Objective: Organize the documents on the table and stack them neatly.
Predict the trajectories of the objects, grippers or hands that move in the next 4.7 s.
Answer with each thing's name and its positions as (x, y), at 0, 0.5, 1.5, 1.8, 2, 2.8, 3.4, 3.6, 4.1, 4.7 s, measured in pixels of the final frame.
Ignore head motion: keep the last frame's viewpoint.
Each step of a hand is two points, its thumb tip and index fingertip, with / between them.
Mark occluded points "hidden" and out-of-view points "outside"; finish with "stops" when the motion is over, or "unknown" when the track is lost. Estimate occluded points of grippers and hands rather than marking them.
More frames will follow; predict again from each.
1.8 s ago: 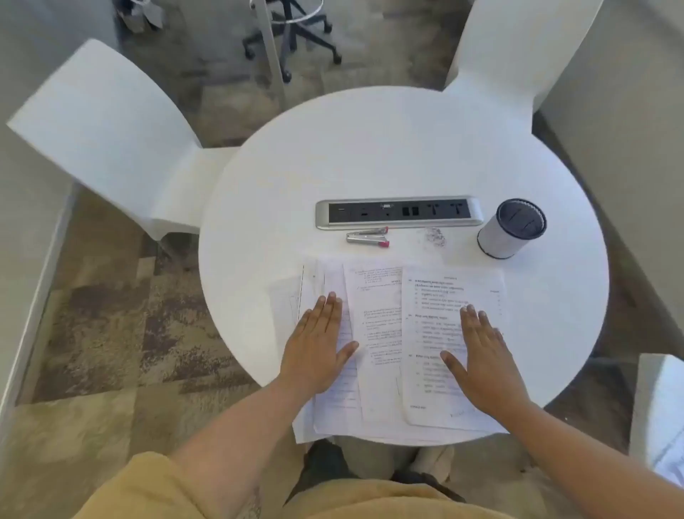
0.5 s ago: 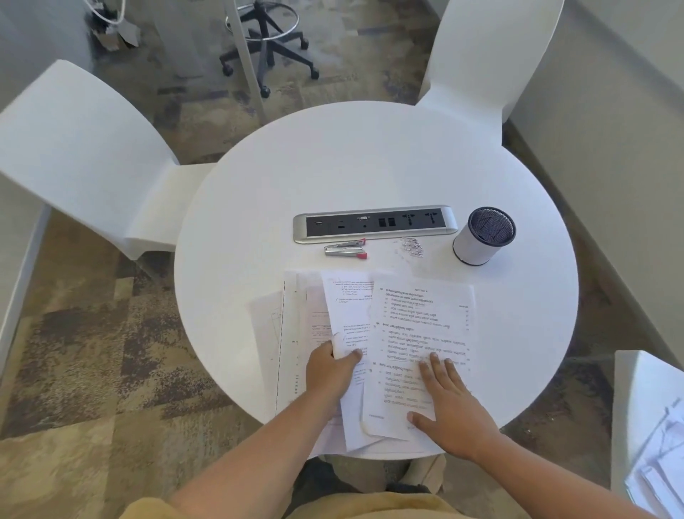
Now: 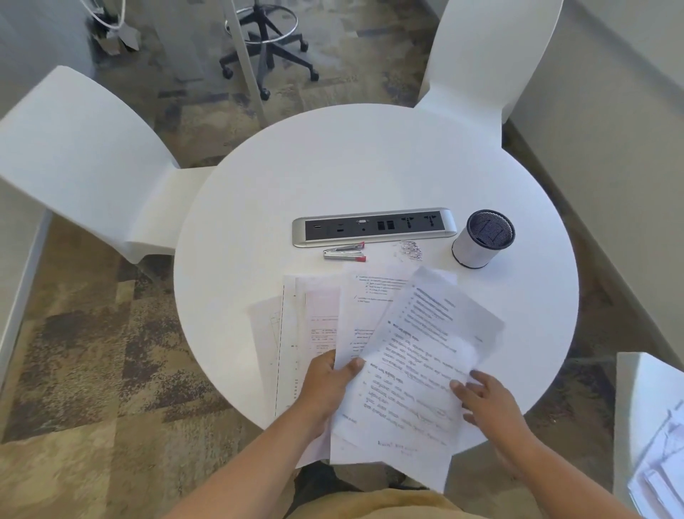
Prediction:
printed sheet with handwritten note: (417, 375) (443, 364) (468, 382) (490, 384) (495, 388) (414, 336) (476, 321) (419, 346) (423, 365) (475, 347)
white printed text sheet: (361, 321) (353, 355) hidden hidden hidden hidden hidden hidden hidden hidden
pale pink printed sheet: (322, 330) (322, 330) (345, 371) (356, 371) (358, 370) (315, 349) (361, 317) (325, 338) (335, 359) (382, 319)
sheet with dense printed table: hidden hidden hidden hidden hidden (296, 281) (326, 330) hidden hidden hidden
left hand: (361, 357)/(364, 351) (353, 340)/(364, 340) (322, 311)/(295, 292) (330, 311)/(298, 290) (330, 313)/(303, 289) (319, 322)/(323, 318) (304, 318)/(318, 318) (333, 317)/(347, 321) (332, 324)/(356, 337) (321, 375)/(275, 367)
right hand: (452, 383)/(464, 376) (496, 357)/(486, 356) (502, 375)/(497, 380) (530, 388)/(525, 397) (537, 392)/(529, 398) (454, 328)/(448, 322) (506, 331)/(492, 320) (463, 322)/(462, 308) (461, 377)/(451, 366) (491, 380)/(487, 373)

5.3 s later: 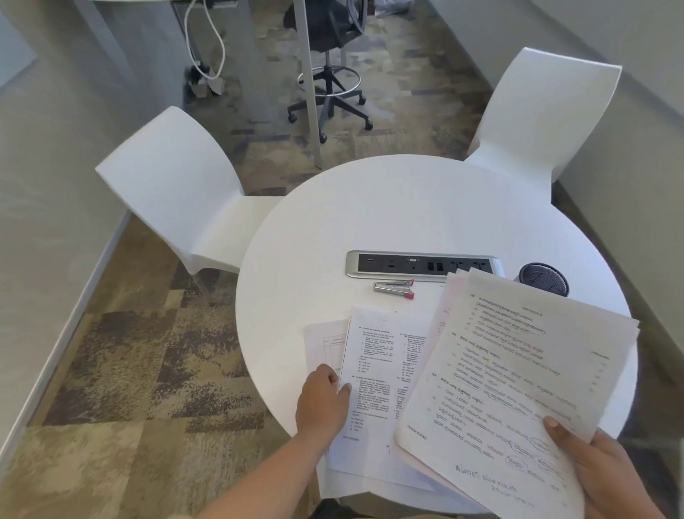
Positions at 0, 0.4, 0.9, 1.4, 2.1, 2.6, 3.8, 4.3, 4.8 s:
printed sheet with handwritten note: (518, 391) (528, 390) (551, 410) (517, 410) (479, 391) (492, 392) (573, 318) hidden hidden
pale pink printed sheet: (430, 342) (437, 344) (463, 354) (435, 348) hidden hidden hidden hidden hidden
two-column printed sheet: (379, 387) (379, 387) (390, 397) (389, 422) (385, 413) hidden hidden hidden hidden
printed form with table grid: (323, 347) (323, 347) (323, 347) (323, 347) (323, 347) (361, 407) (488, 395) (490, 405) (445, 306)
left hand: (346, 382)/(339, 385) (373, 338)/(345, 324) (369, 331)/(364, 322) (388, 399)/(388, 398) (409, 358)/(420, 352) (334, 439)/(318, 454) (402, 408)/(407, 424) (421, 375)/(422, 359) (418, 307)/(413, 285)
right hand: (545, 423)/(537, 413) (555, 424)/(549, 413) (582, 447)/(581, 443) (546, 441)/(539, 423) (520, 392)/(525, 369) (525, 417)/(516, 407) (524, 382)/(516, 371) (511, 381)/(501, 374) (480, 334)/(488, 318)

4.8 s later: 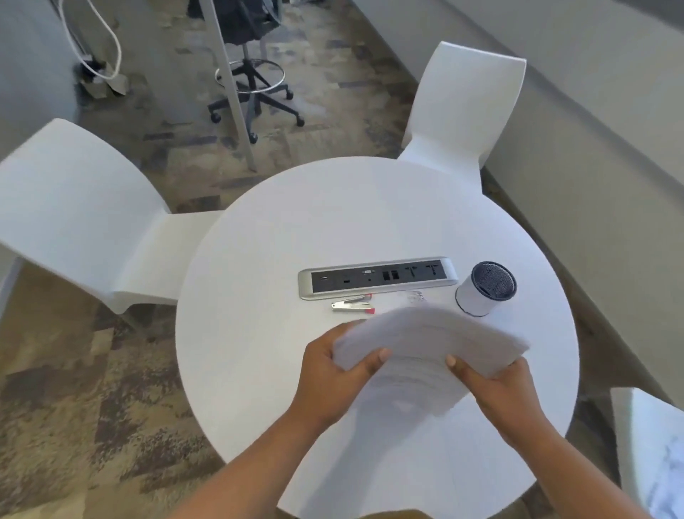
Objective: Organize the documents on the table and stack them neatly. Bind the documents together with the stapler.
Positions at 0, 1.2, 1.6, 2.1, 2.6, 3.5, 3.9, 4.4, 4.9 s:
printed form with table grid: (419, 358) (428, 354) (414, 356) (367, 384) (329, 394) (376, 385) (381, 404) (388, 409) (366, 402)
small silver and pink stapler: (354, 305) (354, 305) (354, 305) (354, 304) (354, 304) (391, 286) (394, 307) (380, 319) (388, 270)
left hand: (385, 347)/(377, 322) (384, 349)/(391, 340) (373, 343)/(378, 339) (306, 320)/(317, 307) (273, 335)/(280, 323) (337, 315)/(359, 303) (336, 327)/(353, 314) (349, 329)/(366, 318) (318, 328)/(335, 319)
right hand: (449, 359)/(455, 341) (453, 363)/(459, 341) (451, 373)/(442, 367) (431, 398)/(406, 378) (366, 312)/(363, 289) (376, 309)/(357, 280) (380, 335)/(358, 301) (373, 336)/(362, 318) (381, 294)/(371, 255)

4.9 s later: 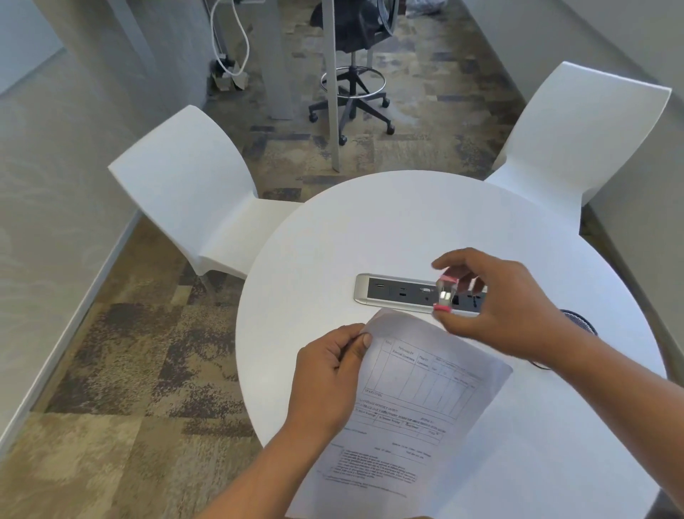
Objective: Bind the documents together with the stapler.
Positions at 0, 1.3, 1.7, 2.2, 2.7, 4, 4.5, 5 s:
printed form with table grid: (395, 419) (392, 384) (427, 395) (466, 311) (463, 290) (475, 313) (421, 399) (422, 400)
left hand: (364, 333)/(382, 328) (356, 304)/(368, 293) (410, 313)/(440, 293) (413, 325)/(430, 316) (417, 327)/(456, 328) (431, 337)/(455, 329) (421, 300)/(432, 343) (405, 288)/(420, 326)
right hand: (435, 316)/(432, 274) (490, 284)/(493, 283) (465, 314)/(447, 332) (492, 385)/(463, 371) (479, 395)/(468, 377) (515, 382)/(483, 402) (608, 464)/(469, 365) (568, 341)/(558, 378)

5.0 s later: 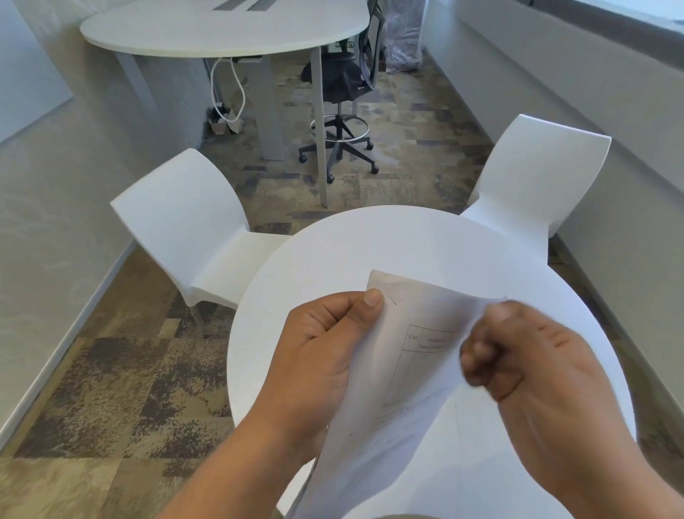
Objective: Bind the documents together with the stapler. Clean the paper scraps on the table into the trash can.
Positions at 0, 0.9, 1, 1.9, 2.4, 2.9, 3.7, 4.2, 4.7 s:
printed form with table grid: (395, 391) (325, 413) (315, 412) (311, 348) (302, 347) stops
tiny paper scraps: hidden (451, 348) (451, 348) (451, 348) (451, 348) (451, 348) (452, 351) (508, 347) (544, 340)
left hand: (372, 286)/(388, 321) (268, 425)/(276, 418) (258, 419)/(268, 410) (279, 399)/(268, 354) (364, 379)/(350, 349) (377, 379)/(349, 356) stops
right hand: (481, 315)/(481, 346) (372, 426)/(363, 410) (360, 421)/(352, 411) (331, 397)/(350, 361) (401, 400)/(408, 385) (456, 356)/(462, 341) (461, 353)/(456, 352) (506, 347)/(508, 345) (562, 338)/(547, 332)

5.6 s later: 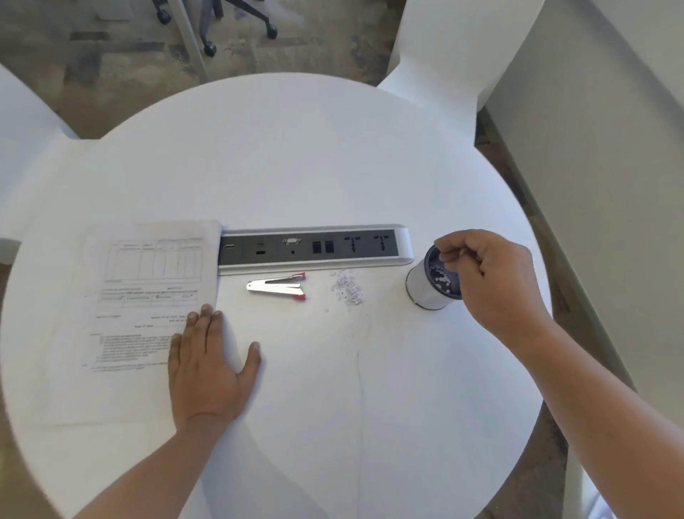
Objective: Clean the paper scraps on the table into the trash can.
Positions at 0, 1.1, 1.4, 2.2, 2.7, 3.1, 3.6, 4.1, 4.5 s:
tiny paper scraps: (346, 289) (348, 297) (349, 299) (339, 302) (365, 295) (468, 257) (462, 255) (341, 297) (339, 302)
right hand: (472, 255)/(440, 246) (331, 314)/(336, 316) (366, 294)/(364, 280) (351, 304)/(343, 307) (370, 297)/(365, 293) (471, 258)/(472, 254) (477, 258)/(462, 251) (421, 256)/(406, 248) (357, 297)/(345, 291)

